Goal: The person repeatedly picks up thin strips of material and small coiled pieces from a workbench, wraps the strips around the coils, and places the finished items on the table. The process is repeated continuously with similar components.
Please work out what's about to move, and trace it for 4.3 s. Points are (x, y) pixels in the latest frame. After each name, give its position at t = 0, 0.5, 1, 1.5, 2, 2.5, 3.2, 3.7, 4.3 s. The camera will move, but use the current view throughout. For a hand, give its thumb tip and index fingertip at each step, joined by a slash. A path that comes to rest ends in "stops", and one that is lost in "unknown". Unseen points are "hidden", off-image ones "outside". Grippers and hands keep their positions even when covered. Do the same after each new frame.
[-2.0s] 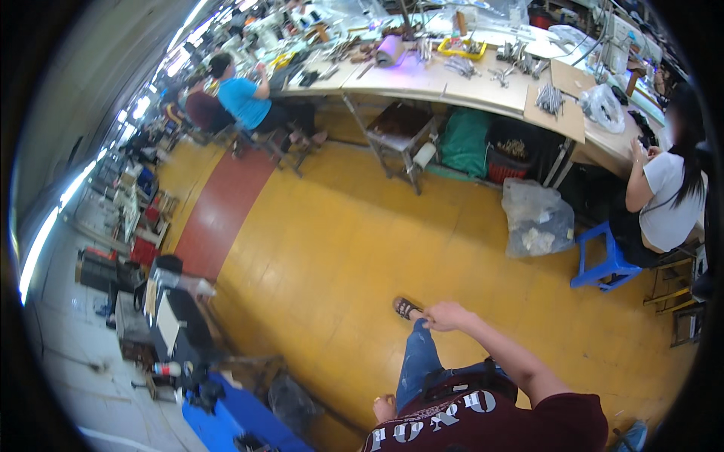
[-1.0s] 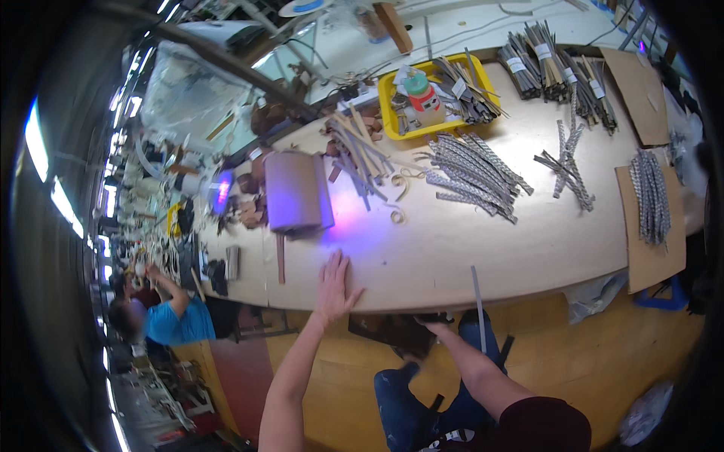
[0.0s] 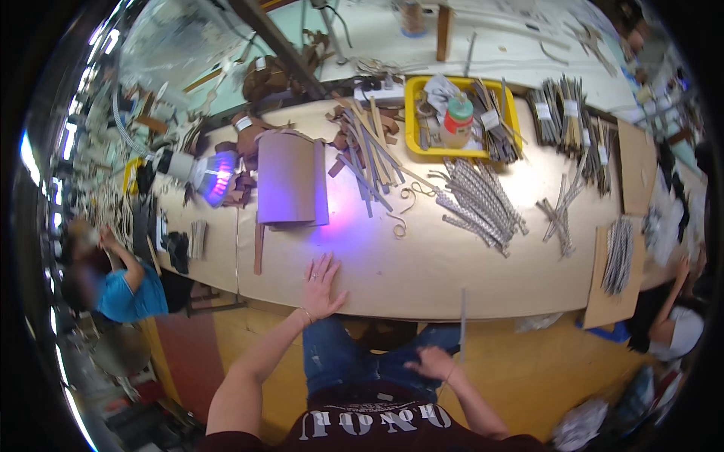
gray strip with tan backing: hidden (378, 144) (361, 238) (341, 225) (375, 140) hidden hidden hidden hidden
gray strip with tan backing: hidden hidden hidden hidden hidden (386, 130) (358, 218) (341, 242) (339, 237)
left hand: (346, 292)/(336, 261) (352, 289)/(342, 257) (330, 256)/(334, 244) (317, 200)/(320, 190) (344, 251)/(337, 228) (349, 250)/(349, 234) (331, 195)/(330, 178) (336, 241)/(333, 233) (336, 240)/(332, 231)
right hand: (403, 365)/(420, 355) (358, 173)/(370, 164) (347, 228)/(358, 230) (353, 254)/(358, 255) (376, 156)/(386, 153) (391, 137)/(398, 137) (368, 228)/(373, 232) (343, 250)/(342, 249) (339, 244)/(337, 239)

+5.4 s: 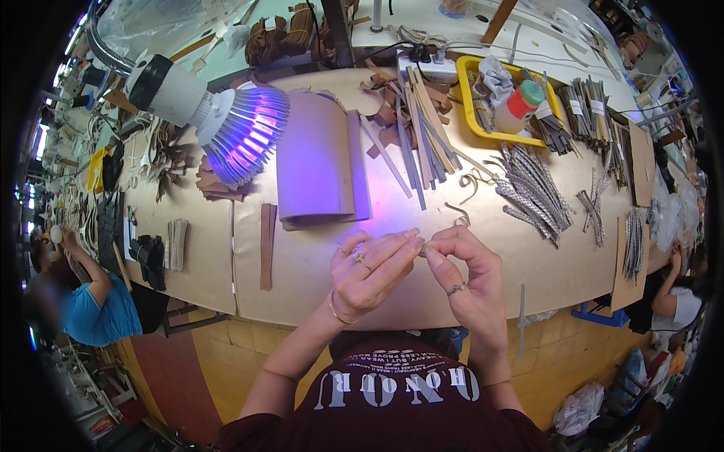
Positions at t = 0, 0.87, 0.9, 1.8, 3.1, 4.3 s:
gray strip with tan backing: (422, 249) (165, 270) (168, 277) (515, 293) hidden (533, 316)
gray strip with tan backing: hidden hidden hidden hidden (430, 107) (445, 184)
curled tan backing paper: hidden (443, 197) (434, 202) (459, 218) (459, 218) hidden
left hand: (407, 250)/(417, 237) (145, 275)/(153, 258) (140, 284)/(147, 266) (426, 281)/(429, 254) (436, 293)/(438, 281) (442, 187)/(437, 159)
right hand: (430, 255)/(424, 251) (448, 209)/(448, 207) (433, 215)/(436, 212) (514, 297)/(506, 301) (433, 115)/(446, 115) (449, 196)/(443, 200)

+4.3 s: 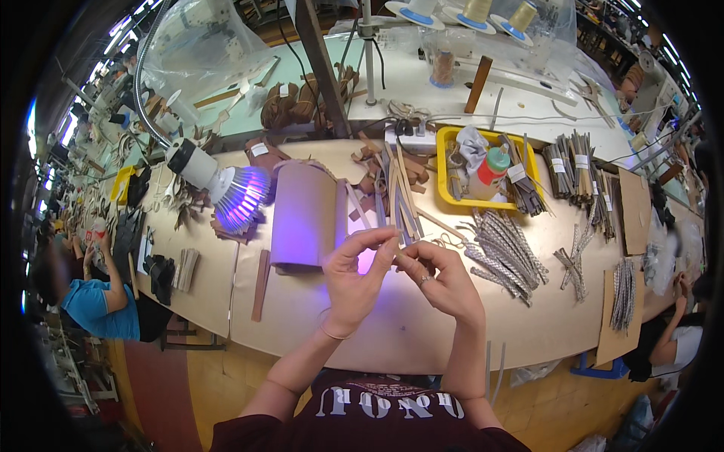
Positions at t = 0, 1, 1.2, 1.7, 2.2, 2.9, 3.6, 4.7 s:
gray strip with tan backing: (397, 246) (358, 281) (365, 291) (366, 294) (368, 290) (371, 283) (299, 260) (450, 327)
curled tan backing paper: hidden hidden hidden hidden hidden hidden (420, 264) (420, 292)
left hand: (392, 249)/(388, 226) (351, 281)/(350, 275) (358, 290)/(357, 280) (360, 295)/(358, 284) (363, 292)/(362, 281) (366, 291)/(366, 276) (237, 264)/(250, 261) (412, 378)/(424, 375)
right hand: (401, 257)/(399, 260) (370, 294)/(372, 292) (369, 300)/(368, 296) (370, 299)/(366, 297) (372, 296)/(370, 291) (376, 289)/(378, 286) (472, 271)/(468, 269) (461, 319)/(440, 325)

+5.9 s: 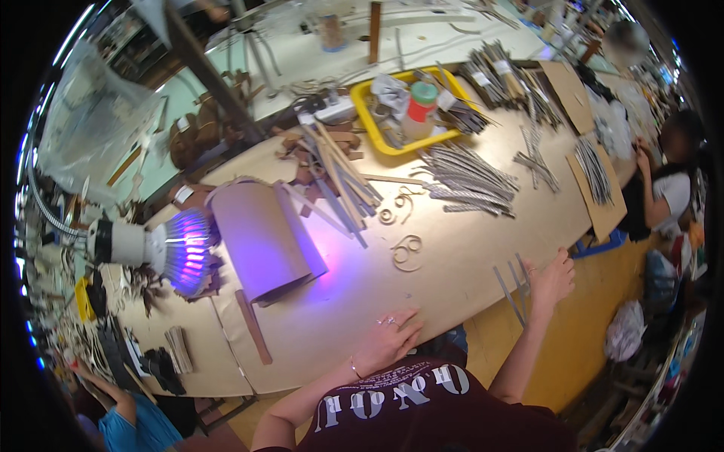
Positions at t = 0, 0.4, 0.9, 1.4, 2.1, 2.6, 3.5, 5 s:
gray strip with tan backing: hidden hidden (343, 161) (383, 188) (367, 272) (325, 234) (313, 215) (313, 215)
gray strip with tan backing: hidden hidden hidden hidden hidden hidden (362, 229) (349, 202)
left hand: (417, 335)/(420, 323) (417, 331)/(422, 321) (418, 332)/(423, 322) (409, 328)/(412, 318) (335, 278)/(332, 268) (310, 223)/(297, 204) (327, 258)/(321, 239) (319, 216)/(311, 202)
right hand: (531, 251)/(553, 255) (365, 184)/(376, 176) (327, 161)/(341, 160) (357, 162)/(356, 169) (361, 275)/(363, 262) (349, 182)/(358, 188) (352, 218)/(355, 222) (354, 211)/(359, 211)

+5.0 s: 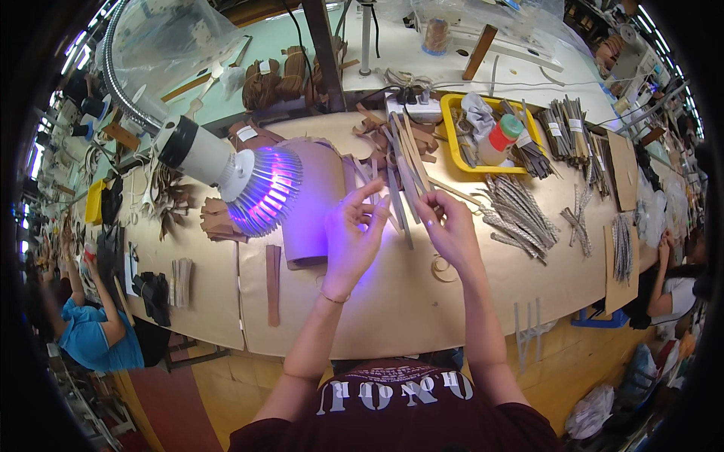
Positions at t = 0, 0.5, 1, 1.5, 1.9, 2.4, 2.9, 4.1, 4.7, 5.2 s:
gray strip with tan backing: (414, 198) (438, 305) (425, 366) (438, 400) (435, 342) (259, 281) (412, 284) (420, 338) (548, 323) (548, 322)
curled tan backing paper: (443, 268) (443, 268) (443, 268) (443, 268) (443, 268) (443, 268) (431, 265) (408, 299) stops
curled tan backing paper: hidden hidden hidden hidden (436, 311) (458, 255) (428, 258) (410, 295) stops
left hand: (389, 201)/(383, 186) (424, 297)/(423, 285) (434, 353)/(447, 353) (442, 361)/(454, 363) (397, 307)/(403, 299) (248, 337)/(244, 314) (366, 331)/(353, 312) (426, 328)/(432, 316) (417, 321)/(429, 301) (423, 322)/(434, 303)
right hand: (417, 208)/(419, 210) (446, 296)/(451, 289) (455, 365)/(454, 360) (460, 371)/(459, 364) (450, 315)/(449, 310) (466, 244)/(467, 243) (431, 254)/(424, 246) (441, 333)/(433, 328) (541, 302)/(545, 321) (548, 265)/(561, 268)

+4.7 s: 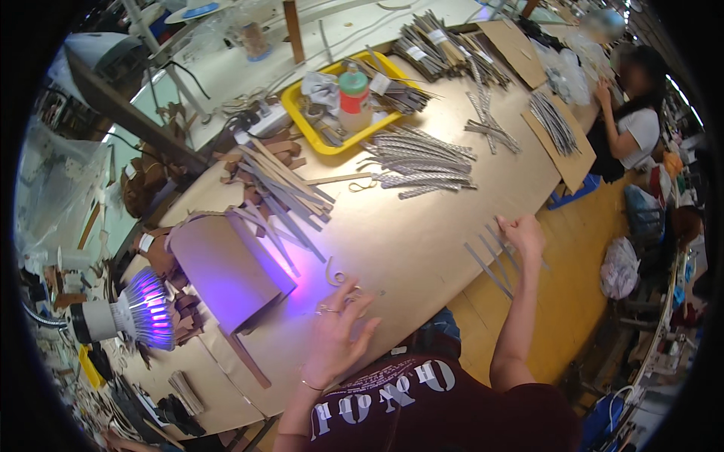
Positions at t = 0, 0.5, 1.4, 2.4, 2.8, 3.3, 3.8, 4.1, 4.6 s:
gray strip with tan backing: hidden hidden (303, 153) (358, 250) (303, 254) (316, 268) (331, 273) (316, 282) (215, 371)
left hand: (373, 320)/(370, 298) (378, 319)/(376, 297) (343, 298)/(333, 278) (296, 236)/(303, 220) (310, 270)/(299, 259) (327, 284)/(318, 270) (330, 286)/(323, 269) (298, 294)/(298, 282) outside/(193, 451)
right hand: (498, 221)/(513, 235) (478, 188)/(495, 182) (305, 168)/(314, 170) (347, 251)/(347, 269) (340, 272)/(340, 263) (339, 282)/(335, 278) (335, 282)/(335, 276) (348, 281)/(348, 277) (348, 302)/(354, 292)

